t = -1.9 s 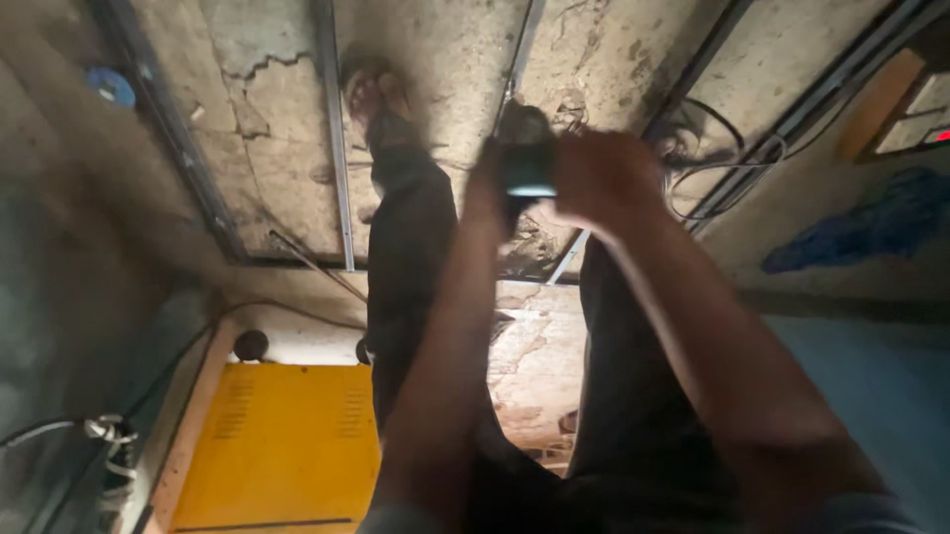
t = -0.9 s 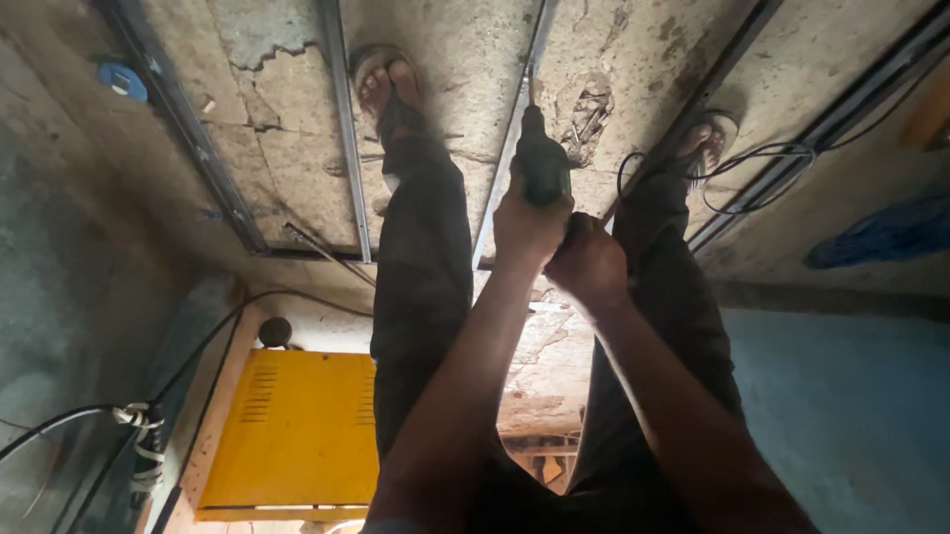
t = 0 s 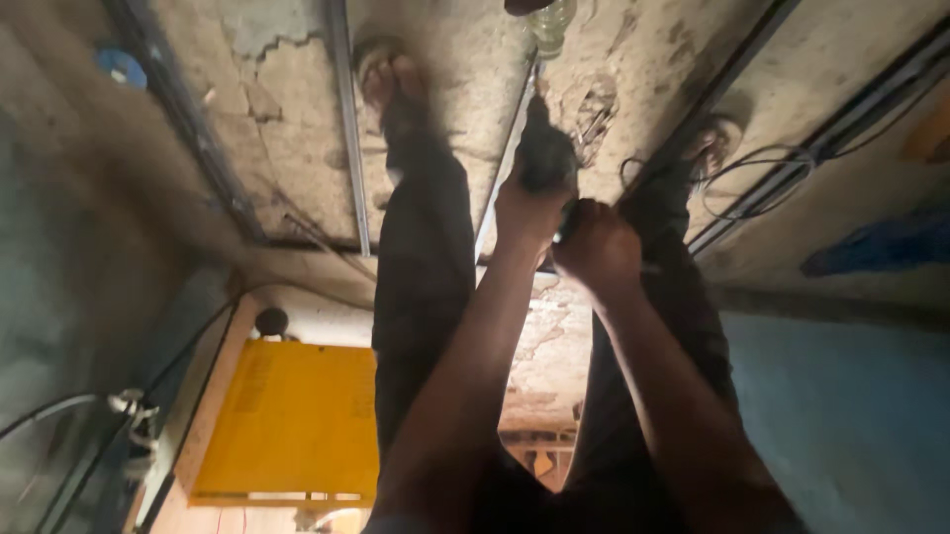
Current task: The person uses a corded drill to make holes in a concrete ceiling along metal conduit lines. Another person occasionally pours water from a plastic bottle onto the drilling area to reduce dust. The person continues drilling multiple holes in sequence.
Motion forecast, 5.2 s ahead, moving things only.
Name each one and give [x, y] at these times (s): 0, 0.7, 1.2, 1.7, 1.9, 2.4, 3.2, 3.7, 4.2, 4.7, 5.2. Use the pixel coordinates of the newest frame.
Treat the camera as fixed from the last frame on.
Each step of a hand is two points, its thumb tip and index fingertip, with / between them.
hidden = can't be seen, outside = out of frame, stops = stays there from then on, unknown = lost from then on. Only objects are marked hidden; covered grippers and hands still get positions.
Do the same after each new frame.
dark green corded drill: [545, 154] [548, 145] [548, 143] [553, 147] [552, 146] [551, 139] stops
left hand: [569, 183]/[538, 149] [576, 172]/[534, 135] [577, 158]/[541, 137] [574, 174]/[541, 145] [571, 172]/[545, 144] [567, 168]/[550, 139] [567, 175]/[546, 153] [569, 173]/[552, 147] [568, 169]/[554, 137] [569, 169]/[557, 142] [569, 173]/[556, 145]
right hand: [557, 215]/[575, 215] [558, 215]/[580, 209] [548, 217]/[580, 201] [558, 222]/[576, 191] stops

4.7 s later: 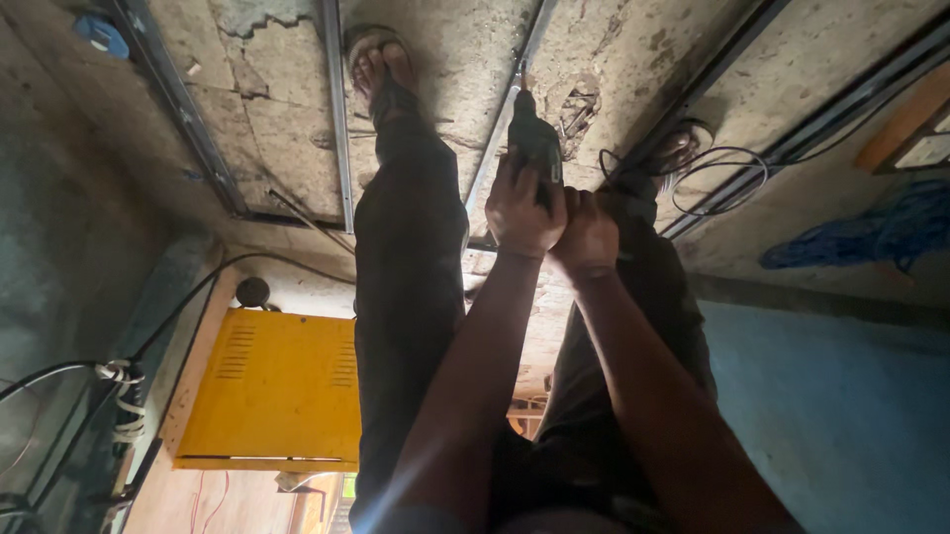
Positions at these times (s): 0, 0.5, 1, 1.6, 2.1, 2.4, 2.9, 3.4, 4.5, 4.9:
left hand: [548, 177]/[538, 151] [548, 180]/[536, 153] [547, 178]/[535, 155] [548, 181]/[536, 151] [551, 185]/[537, 156] [549, 176]/[538, 148] [549, 176]/[538, 149] [567, 176]/[550, 153] [551, 181]/[537, 159] [553, 177]/[540, 158]

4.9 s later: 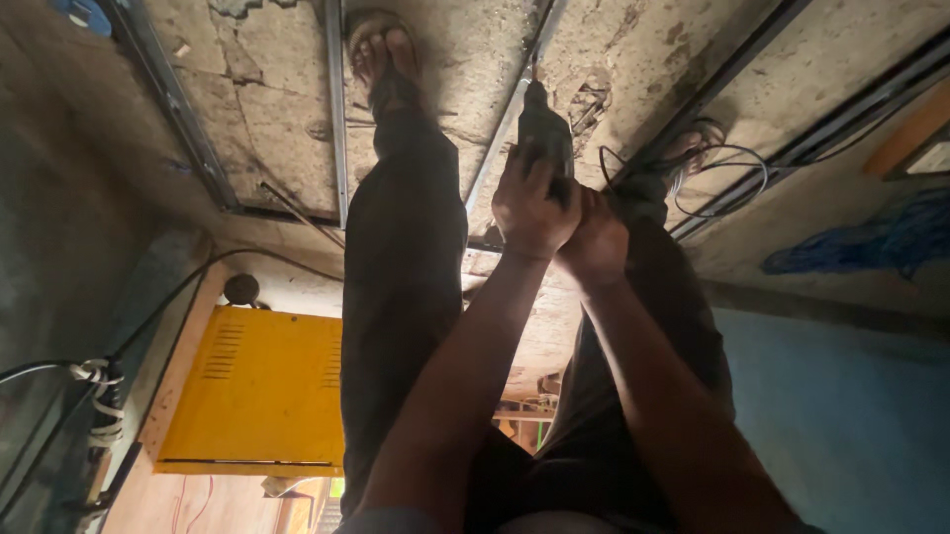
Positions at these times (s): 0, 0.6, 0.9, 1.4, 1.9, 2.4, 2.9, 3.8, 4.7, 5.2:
dark green corded drill: [545, 136] [543, 139] [545, 143] [548, 141] [542, 148] [551, 143] [552, 151] [548, 150] [545, 161] [541, 155]
left hand: [565, 175]/[552, 155] [563, 176]/[554, 151] [562, 178]/[548, 157] [570, 181]/[554, 167] [562, 170]/[545, 156] [549, 179]/[530, 164] [561, 165]/[546, 149] [541, 170]/[553, 173] [544, 168]/[546, 167] [562, 173]/[551, 159]
right hand: [545, 213]/[567, 187] [544, 213]/[568, 188] [546, 214]/[567, 194] [558, 216]/[576, 190] [551, 212]/[567, 200] [584, 221]/[599, 201] [578, 215]/[588, 192] [550, 224]/[580, 200] [544, 253]/[562, 198] [540, 232]/[563, 210]

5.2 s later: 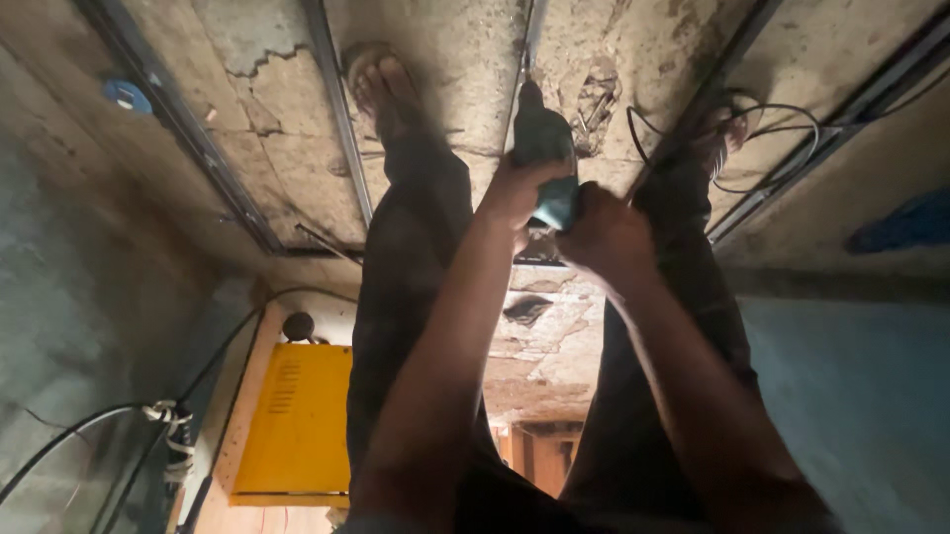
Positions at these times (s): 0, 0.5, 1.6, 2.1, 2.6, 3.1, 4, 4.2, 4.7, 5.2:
dark green corded drill: [545, 154] [545, 149] [547, 158] [556, 169] [545, 137] [512, 267] [423, 294] [388, 241] [319, 188] [318, 178]
left hand: [568, 169]/[559, 158] [566, 170]/[545, 145] [550, 163]/[560, 162] [552, 170]/[560, 161] [545, 152]/[553, 149] [521, 283]/[522, 255] [424, 303]/[431, 287] [389, 244]/[398, 229] [325, 200]/[338, 187] [323, 192]/[340, 183]
right hand: [554, 235]/[577, 210] [538, 235]/[564, 207] [570, 223]/[589, 192] [583, 212]/[594, 198] [584, 196]/[586, 186] [552, 344]/[559, 306] [445, 399]/[481, 342] [424, 315]/[434, 275] [339, 258]/[350, 229] [338, 248]/[345, 221]

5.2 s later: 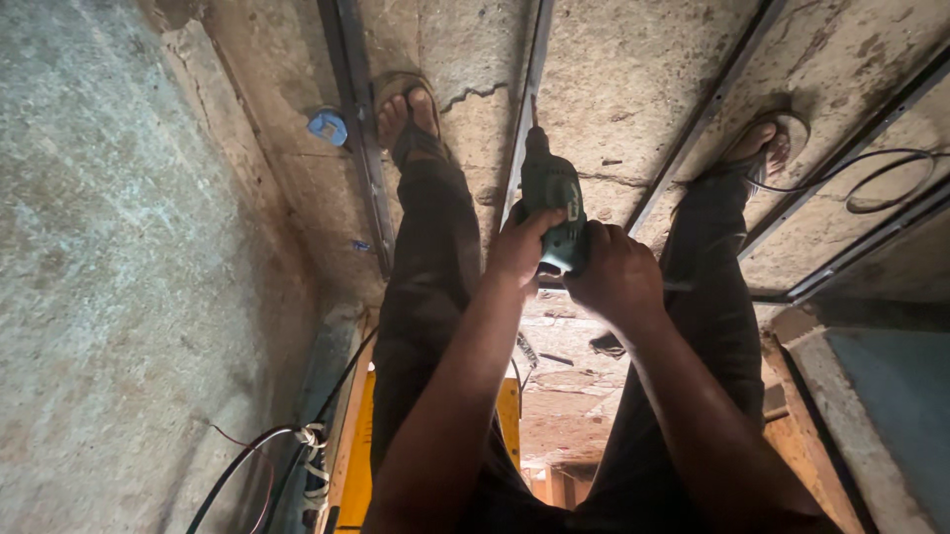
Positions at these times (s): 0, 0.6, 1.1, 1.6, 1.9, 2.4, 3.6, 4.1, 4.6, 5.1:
dark green corded drill: [552, 197] [551, 191] [559, 183] [552, 183] [555, 175] [554, 176] [545, 148] [544, 160] [546, 151] [543, 148]
left hand: [555, 210]/[556, 203] [555, 205]/[554, 199] [559, 200]/[556, 190] [552, 198]/[552, 187] [555, 198]/[557, 186] [556, 196]/[557, 187] [563, 176]/[532, 152] [562, 183]/[539, 165] [567, 180]/[535, 167] [569, 175]/[537, 161]
right hand: [575, 263]/[588, 237] [577, 259]/[589, 232] [583, 249]/[593, 223] [580, 249]/[590, 223] [585, 248]/[594, 219] [581, 251]/[592, 216] [579, 229]/[588, 207] [576, 234]/[587, 215] [570, 231]/[585, 213] [572, 218]/[583, 215]

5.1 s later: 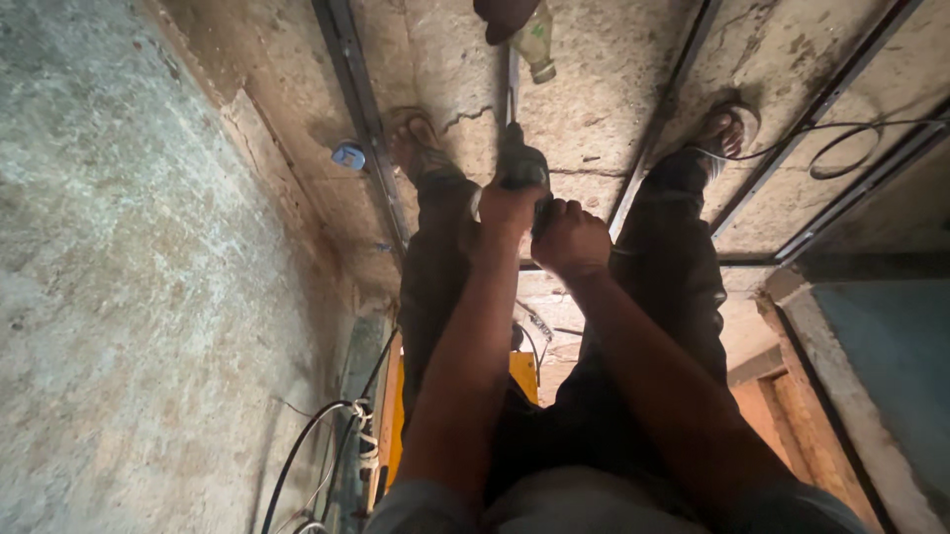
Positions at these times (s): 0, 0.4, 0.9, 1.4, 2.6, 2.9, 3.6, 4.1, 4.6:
right hand: [547, 223]/[556, 219] [540, 226]/[550, 215] [523, 226]/[541, 215] [538, 230]/[548, 220] [543, 227]/[555, 214] [545, 221]/[558, 216] [543, 222]/[556, 215] [535, 232]/[548, 218] [553, 223]/[560, 211]

